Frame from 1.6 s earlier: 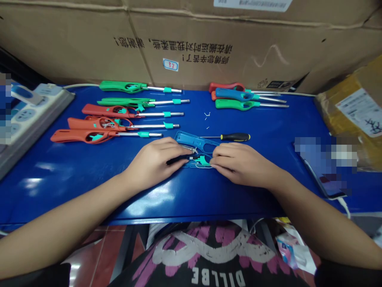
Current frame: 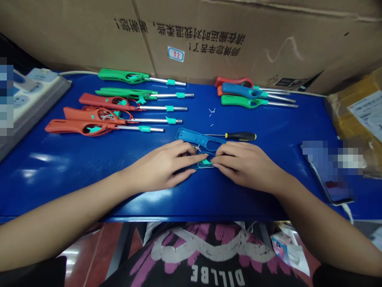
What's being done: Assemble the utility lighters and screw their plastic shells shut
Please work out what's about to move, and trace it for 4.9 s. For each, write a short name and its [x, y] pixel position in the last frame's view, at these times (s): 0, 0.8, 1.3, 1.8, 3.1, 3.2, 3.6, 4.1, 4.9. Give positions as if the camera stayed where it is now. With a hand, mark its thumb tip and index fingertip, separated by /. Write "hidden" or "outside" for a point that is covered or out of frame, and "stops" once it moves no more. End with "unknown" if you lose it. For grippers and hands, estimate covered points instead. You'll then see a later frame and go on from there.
right hand: [217, 165]/[213, 165] [227, 169]/[221, 163] [229, 161]/[226, 162] [229, 157]/[224, 158] [217, 162]/[215, 163] [224, 161]/[222, 157] [232, 159]/[225, 158] [231, 159]/[222, 158] [234, 159]/[219, 159]

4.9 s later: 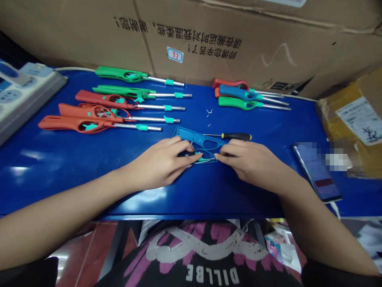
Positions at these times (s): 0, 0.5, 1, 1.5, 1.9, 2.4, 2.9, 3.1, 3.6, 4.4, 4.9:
left hand: [189, 165]/[203, 157] [192, 166]/[205, 154] [192, 166]/[198, 156] [196, 164]/[197, 158] [196, 167]/[196, 162] [192, 171]/[198, 168] stops
right hand: [229, 159]/[216, 159] [213, 163]/[212, 161] [213, 162]/[211, 159] [211, 169]/[215, 171] [212, 164]/[211, 164] [213, 163]/[211, 165] [214, 163]/[211, 164] [215, 163]/[210, 163] [216, 163]/[208, 161] [215, 165]/[207, 166] [211, 170]/[206, 170]

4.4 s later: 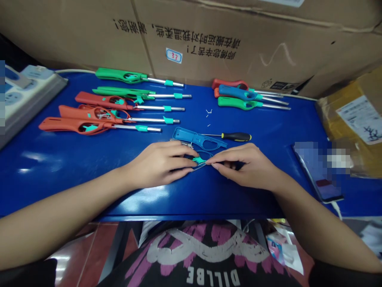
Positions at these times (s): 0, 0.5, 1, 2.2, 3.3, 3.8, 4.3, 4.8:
clear lighter fuel tank with valve: [184, 143] [184, 143] [184, 143] [184, 143] [180, 143] [178, 146] [179, 146] [184, 158]
left hand: [191, 171]/[198, 167] [192, 171]/[196, 168] [191, 171]/[197, 167] [190, 165]/[201, 158] [185, 145]/[189, 137] [184, 151]/[184, 145] [185, 151]/[185, 146] [188, 158]/[191, 162]
right hand: [214, 165]/[207, 166] [211, 170]/[206, 170] [214, 166]/[206, 167] [226, 161]/[218, 161] [219, 158]/[222, 162] [208, 167]/[206, 162] [214, 170]/[212, 165] [208, 170]/[206, 172]

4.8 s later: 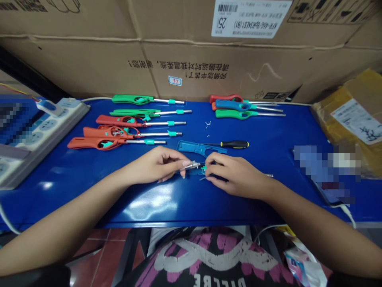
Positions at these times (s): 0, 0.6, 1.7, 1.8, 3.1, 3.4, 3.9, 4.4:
clear lighter fuel tank with valve: [187, 166] [186, 174] stops
left hand: [190, 166]/[193, 170] [193, 171]/[187, 185] stops

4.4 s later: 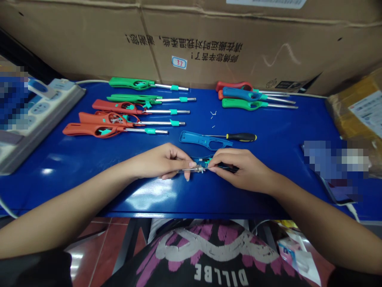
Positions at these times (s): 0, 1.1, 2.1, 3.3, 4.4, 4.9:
clear lighter fuel tank with valve: [189, 169] [191, 170] [194, 169] [194, 167] [193, 162] [192, 162]
left hand: [197, 165]/[191, 180] [199, 167]/[191, 181] [201, 164]/[194, 180] [202, 163]/[194, 179] [196, 160]/[198, 162] [193, 166]/[196, 162]
right hand: [213, 169]/[210, 172] [210, 171]/[208, 174] [213, 168]/[210, 171] [216, 167]/[213, 167] [215, 167]/[207, 163] [217, 166]/[206, 161]

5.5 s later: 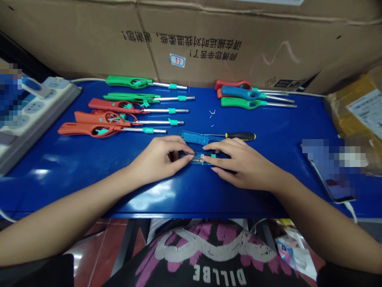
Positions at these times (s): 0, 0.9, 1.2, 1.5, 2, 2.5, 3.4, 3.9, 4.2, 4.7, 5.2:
open blue lighter body with green trigger: [211, 159] [211, 156] [208, 152] [207, 152] [205, 152] [203, 155] [206, 156] stops
left hand: [193, 158]/[196, 155] [193, 164]/[206, 157] [189, 160]/[202, 152] [188, 159]/[200, 150] [188, 159]/[198, 150] [185, 160]/[198, 153] [185, 161]/[202, 161] stops
right hand: [216, 170]/[201, 162] [239, 167]/[240, 164] [235, 155]/[226, 154] [232, 155]/[222, 154] [230, 156]/[217, 151] [231, 158]/[218, 155] [220, 160]/[217, 163] [220, 157]/[220, 161] [220, 156]/[220, 161] [227, 159]/[229, 158] [229, 157]/[231, 164]

